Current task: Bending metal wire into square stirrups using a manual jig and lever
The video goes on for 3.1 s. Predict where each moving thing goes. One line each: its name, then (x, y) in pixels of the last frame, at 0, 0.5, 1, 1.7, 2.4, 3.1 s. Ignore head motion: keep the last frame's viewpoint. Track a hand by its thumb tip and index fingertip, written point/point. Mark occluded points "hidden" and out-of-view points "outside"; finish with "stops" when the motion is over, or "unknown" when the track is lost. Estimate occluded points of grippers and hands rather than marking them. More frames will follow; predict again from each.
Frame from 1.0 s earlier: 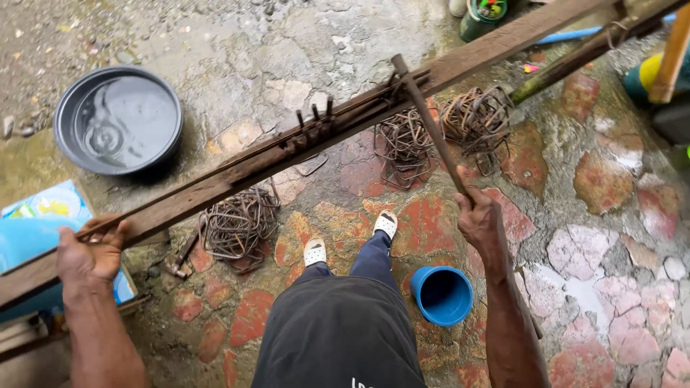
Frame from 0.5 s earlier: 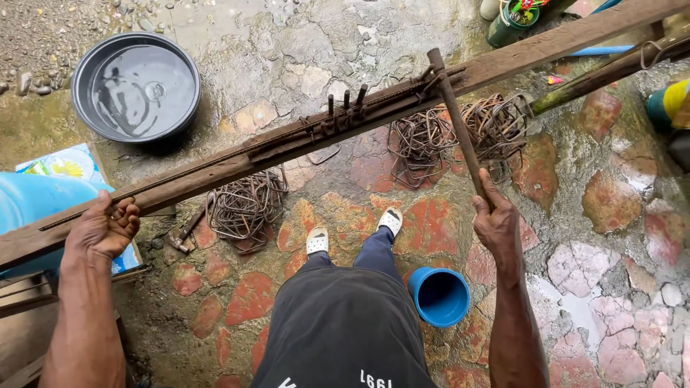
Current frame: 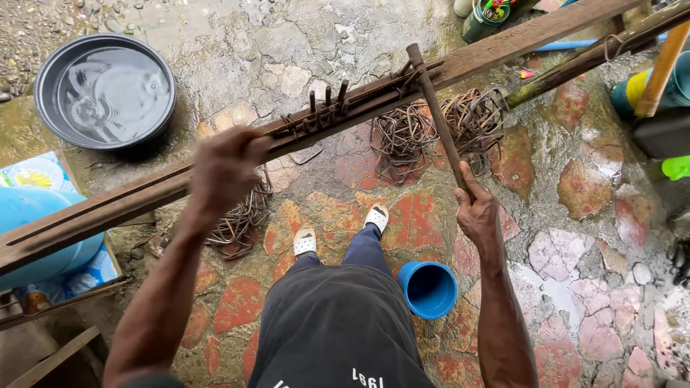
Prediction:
rusty metal pipe lever: (466, 181) (468, 179) (509, 160) (538, 109) (573, 66) (559, 61)
thin straight ribbed steel rod: (238, 147) (246, 146) (284, 130) (306, 114) (300, 116) (305, 112)
left hand: (271, 142)/(271, 146) (361, 99)/(360, 97) (362, 97)/(360, 98) (369, 91)/(366, 93) stops
right hand: (454, 191)/(459, 163) (465, 188)/(469, 160) (513, 174)/(512, 170) (543, 117)/(552, 110) (569, 72)/(568, 61) (563, 67)/(555, 58)

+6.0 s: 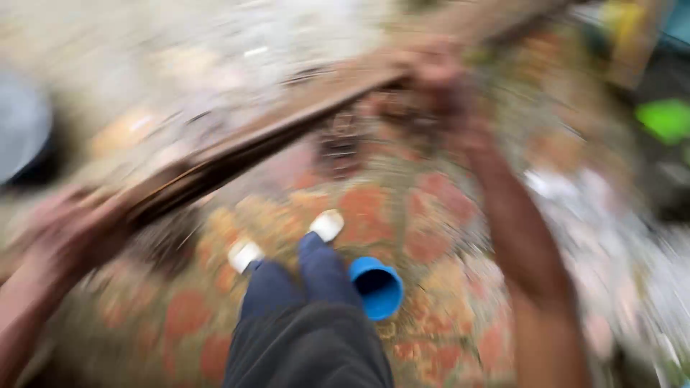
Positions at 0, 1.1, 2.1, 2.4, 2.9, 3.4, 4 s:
rusty metal pipe lever: hidden (449, 66) (413, 70) (381, 74) (382, 76) (385, 74) (411, 64)
left hand: (125, 207)/(143, 195) (128, 201)/(137, 199) (134, 191)/(134, 197) (133, 198)/(133, 199) stops
right hand: (425, 73)/(415, 67) (507, 58)/(510, 46) (448, 64)/(460, 46) (411, 70)/(422, 54) (405, 76)/(412, 57) (410, 70)/(412, 56) (473, 50)/(506, 31)

